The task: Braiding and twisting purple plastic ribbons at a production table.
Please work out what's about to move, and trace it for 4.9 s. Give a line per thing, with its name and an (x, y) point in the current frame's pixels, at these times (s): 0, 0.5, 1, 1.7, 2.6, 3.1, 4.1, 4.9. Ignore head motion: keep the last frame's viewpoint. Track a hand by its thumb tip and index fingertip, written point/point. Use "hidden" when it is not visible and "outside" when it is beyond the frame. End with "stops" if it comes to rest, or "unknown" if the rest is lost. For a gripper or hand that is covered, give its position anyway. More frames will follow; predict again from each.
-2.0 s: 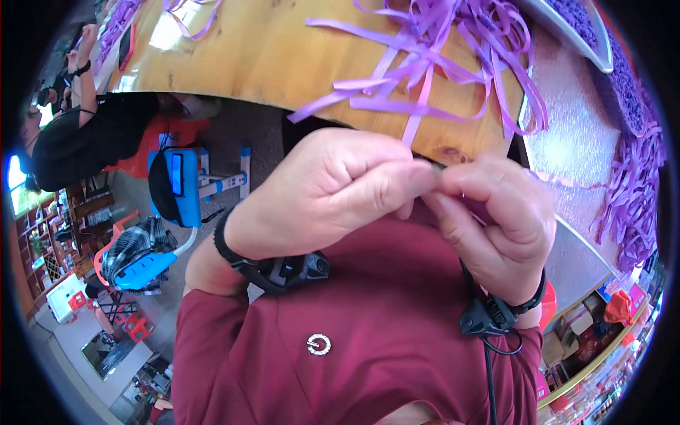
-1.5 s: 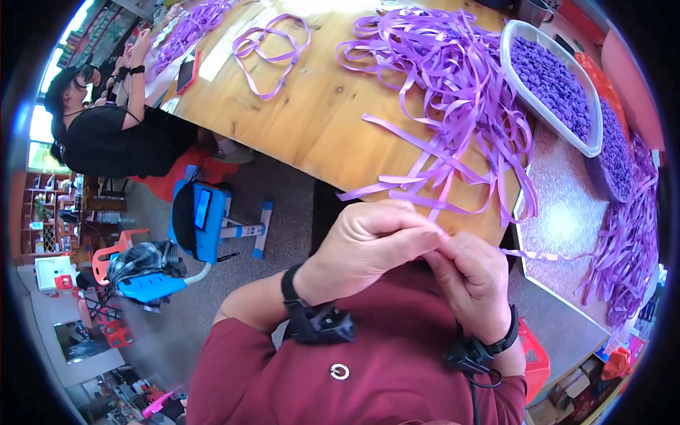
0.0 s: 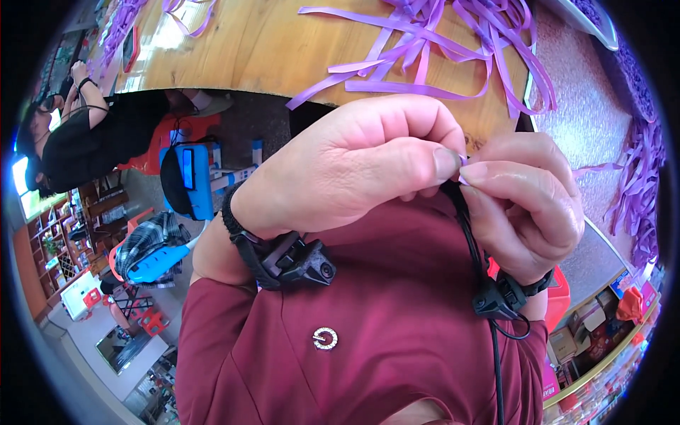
purple ribbon lanyard with clasp beads: (463, 170) (461, 159) (478, 157) (472, 163) (450, 159) (461, 174) (548, 162) (507, 170)
left hand: (450, 163)/(458, 161) (454, 169)/(459, 154) (451, 151)/(467, 146) (458, 155)/(461, 141) (420, 155)/(430, 145) (427, 186)/(427, 175) (474, 170)/(487, 164) (486, 181)/(518, 153)
right hand: (470, 183)/(479, 168) (474, 168)/(481, 152) (490, 156)/(499, 146) (485, 159)/(493, 150) (457, 173)/(469, 140) (464, 186)/(470, 175) unknown

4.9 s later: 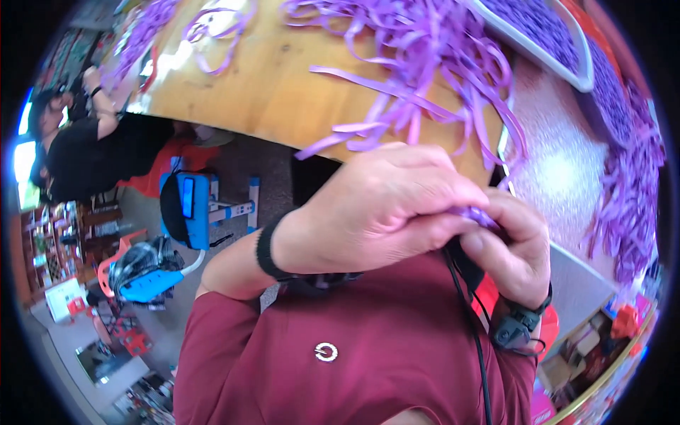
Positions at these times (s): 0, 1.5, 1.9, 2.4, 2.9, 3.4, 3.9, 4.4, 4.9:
purple ribbon lanyard with clasp beads: (476, 217) (395, 142) (414, 212) (445, 250) (461, 229) (452, 225) (444, 214) (440, 206) (437, 212)
left hand: (458, 226)/(484, 204) (151, 115)/(158, 119) (341, 168)/(376, 147) (431, 234)/(437, 206) (439, 236)/(448, 214) (426, 228)/(435, 215) (422, 213)/(427, 203) (419, 205)/(429, 194) (418, 222)/(430, 208)
right hand: (468, 236)/(461, 216) (619, 229)/(616, 234) (528, 214)/(514, 178) (481, 249)/(485, 216) (471, 240)/(478, 223) (458, 239)/(464, 228) (452, 222)/(454, 215) (452, 225)/(454, 203) (452, 216)/(442, 214)

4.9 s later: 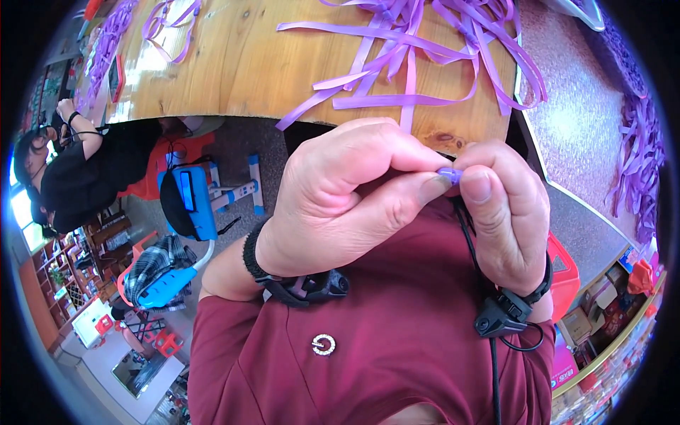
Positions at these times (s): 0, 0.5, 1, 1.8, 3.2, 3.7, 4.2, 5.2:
purple ribbon lanyard with clasp beads: (450, 175) (459, 176) (464, 177) (466, 161) (387, 96) (322, 37) (401, 38) (590, 74)
purple ribbon lanyard with clasp beads: (409, 100) (409, 100) (409, 100) (409, 100) (409, 100) (409, 100) (409, 100) (464, 107)
left hand: (428, 190)/(441, 170) (420, 181)/(445, 168) (434, 181)/(453, 164) (414, 175)/(427, 142) (270, 79)/(284, 86) (93, 143)/(100, 144) (165, 110)/(175, 102) (224, 89)/(232, 80)
right hand: (472, 180)/(457, 176) (464, 177)/(453, 179) (480, 172)/(440, 179) (468, 149)/(426, 165) (375, 91)/(344, 32) (588, 57)/(563, 25) unknown

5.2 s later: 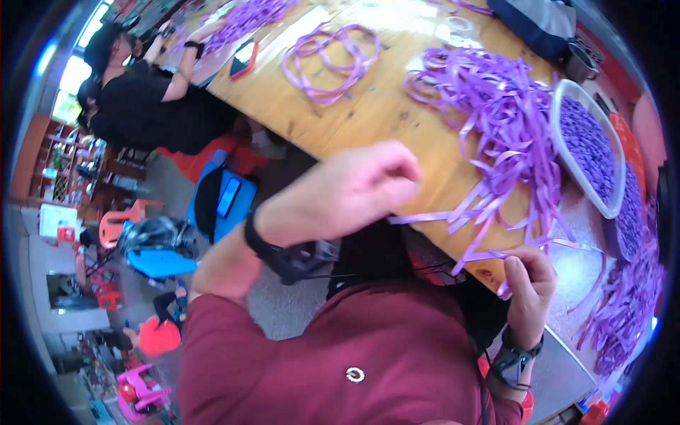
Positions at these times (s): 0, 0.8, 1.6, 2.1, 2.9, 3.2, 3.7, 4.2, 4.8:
purple ribbon lanyard with clasp beads: (505, 256) (513, 250) (522, 252) (510, 281) (504, 269) (504, 283) (505, 288) (509, 283) (511, 292)
left hand: (410, 190)/(410, 183) (452, 41)/(447, 45) (518, 133)/(511, 125) (504, 278)/(519, 272) (502, 268)/(505, 261) (494, 289)/(499, 284) (516, 280)/(514, 277) (506, 287)/(512, 276) (505, 287)/(515, 280)
right hand: (508, 257)/(506, 257) (530, 244)/(523, 245) (543, 254)/(539, 250) (528, 285)/(526, 268) (512, 280)/(519, 272) (511, 289)/(517, 276) (516, 291)/(524, 279) (516, 287)/(526, 280) (516, 295)/(526, 290)

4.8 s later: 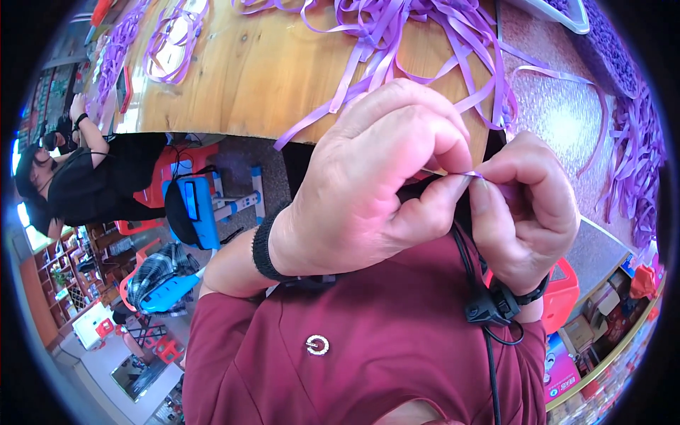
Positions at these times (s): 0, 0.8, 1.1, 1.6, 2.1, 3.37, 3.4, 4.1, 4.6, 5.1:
purple ribbon lanyard with clasp beads: (472, 174) (476, 172) (464, 155) (449, 157) (448, 170) (431, 231) (435, 223) (443, 269) (442, 212) (433, 218)
left hand: (445, 174)/(451, 158) (464, 171)/(470, 163) (445, 161)/(455, 148) (428, 156)/(427, 142) (421, 162)/(417, 151) (386, 232)/(381, 242) (383, 217)/(381, 235) (414, 279)/(411, 273) (410, 225)/(413, 221) (401, 232)/(400, 236)
right hand: (474, 180)/(485, 168) (480, 168)/(490, 168) (472, 160)/(476, 147) (451, 168)/(457, 147) (466, 179)/(466, 166) (437, 240)/(445, 229) (445, 233)/(454, 220) (448, 274)/(455, 263) (452, 226)/(462, 209) (446, 228)/(450, 208)

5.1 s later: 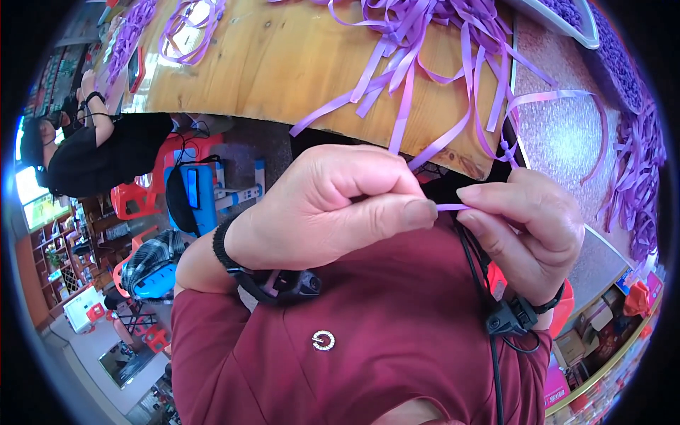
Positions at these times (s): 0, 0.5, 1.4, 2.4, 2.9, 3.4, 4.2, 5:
purple ribbon lanyard with clasp beads: (450, 207) (460, 163) (480, 194) (494, 185) (513, 186) (507, 196) (488, 182) (481, 200)
left hand: (420, 218)/(417, 223) (446, 170)/(440, 158) (470, 193)/(477, 190) (459, 174)/(484, 170) (496, 170)/(506, 160) (473, 190)/(496, 180) (453, 175)/(474, 170) (449, 206)/(469, 183)
right hand: (461, 219)/(467, 198) (469, 179)/(473, 165) (490, 198)/(492, 182) (500, 188)/(509, 179) (519, 183)/(531, 186) (507, 191)/(523, 189) (487, 190)/(499, 176) (494, 213)/(503, 207)

